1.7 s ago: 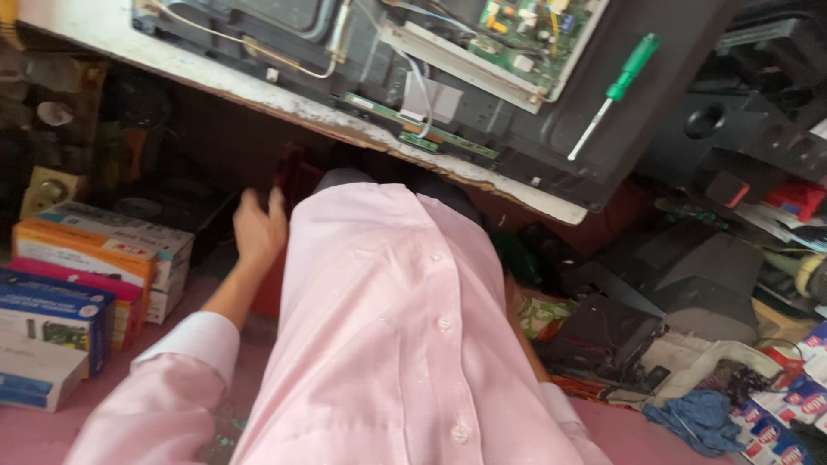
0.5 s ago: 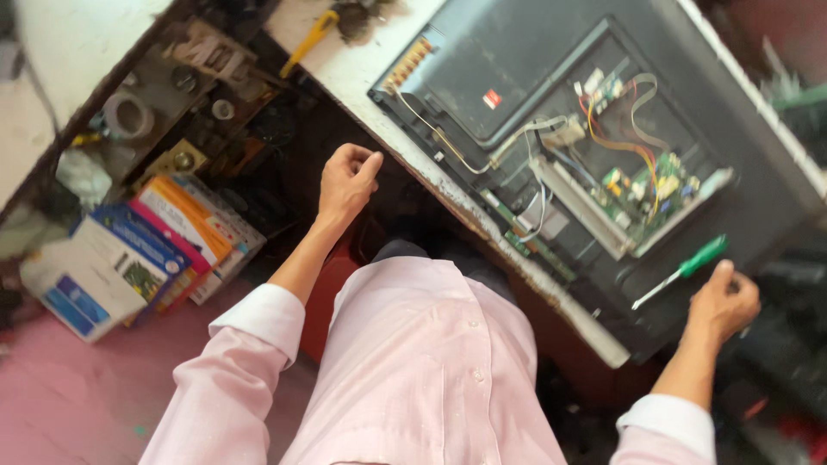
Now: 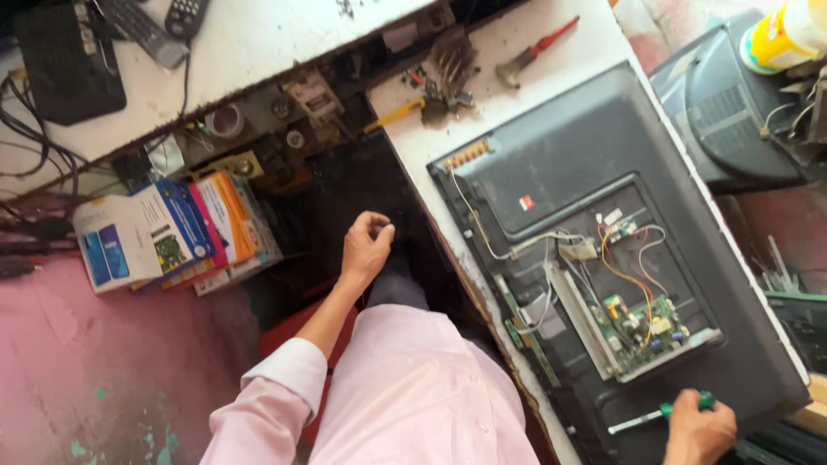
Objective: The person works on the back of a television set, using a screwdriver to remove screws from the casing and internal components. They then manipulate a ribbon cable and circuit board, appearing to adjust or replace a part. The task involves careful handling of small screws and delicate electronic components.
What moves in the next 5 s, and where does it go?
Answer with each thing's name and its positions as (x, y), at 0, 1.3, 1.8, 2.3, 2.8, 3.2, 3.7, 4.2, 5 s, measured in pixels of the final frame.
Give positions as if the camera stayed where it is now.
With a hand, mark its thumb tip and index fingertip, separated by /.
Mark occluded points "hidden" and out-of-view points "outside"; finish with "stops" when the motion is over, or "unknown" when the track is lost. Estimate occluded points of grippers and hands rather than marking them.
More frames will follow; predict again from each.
green-handled screwdriver: (667, 409) (583, 262) (488, 227) (483, 221) (462, 174) (447, 162) (433, 146) (429, 149) (422, 137)
left hand: (389, 225)/(385, 222) (422, 108)/(425, 105) (432, 238)/(433, 237) (435, 234)/(436, 234) (436, 211)/(441, 206) (415, 214)/(418, 206) (422, 209)/(424, 195) (430, 187)/(434, 175) outside
right hand: (702, 379)/(707, 397) (574, 279)/(595, 281) (497, 250)/(530, 248) (498, 243)/(528, 244) (476, 207)/(505, 201) (460, 192)/(481, 184) (440, 173)/(466, 157) (439, 177)/(454, 152) (425, 178)/(440, 147)

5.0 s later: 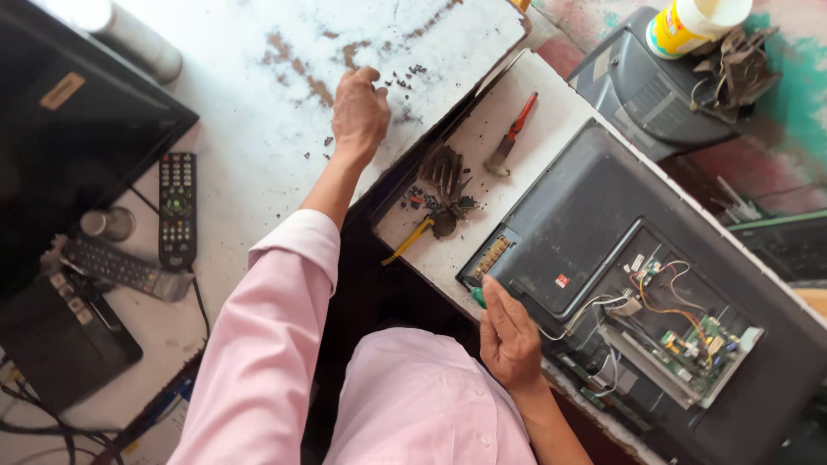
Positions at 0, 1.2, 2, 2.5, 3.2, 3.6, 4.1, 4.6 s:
green-handled screwdriver: (479, 296) (482, 295) (484, 292) (484, 296) (492, 292) (479, 295) (611, 445) outside
left hand: (384, 90)/(379, 78) (412, 234)/(412, 238) (430, 266)/(430, 262) (425, 281)/(423, 275) (419, 283)/(418, 278) (427, 288)/(427, 283) (558, 398)/(561, 400) outside
right hand: (480, 313)/(489, 287) (465, 304)/(488, 309) (459, 296)/(486, 297) (468, 305)/(485, 304) (474, 298)/(496, 306) (463, 300)/(489, 294) (601, 433)/(622, 420) outside

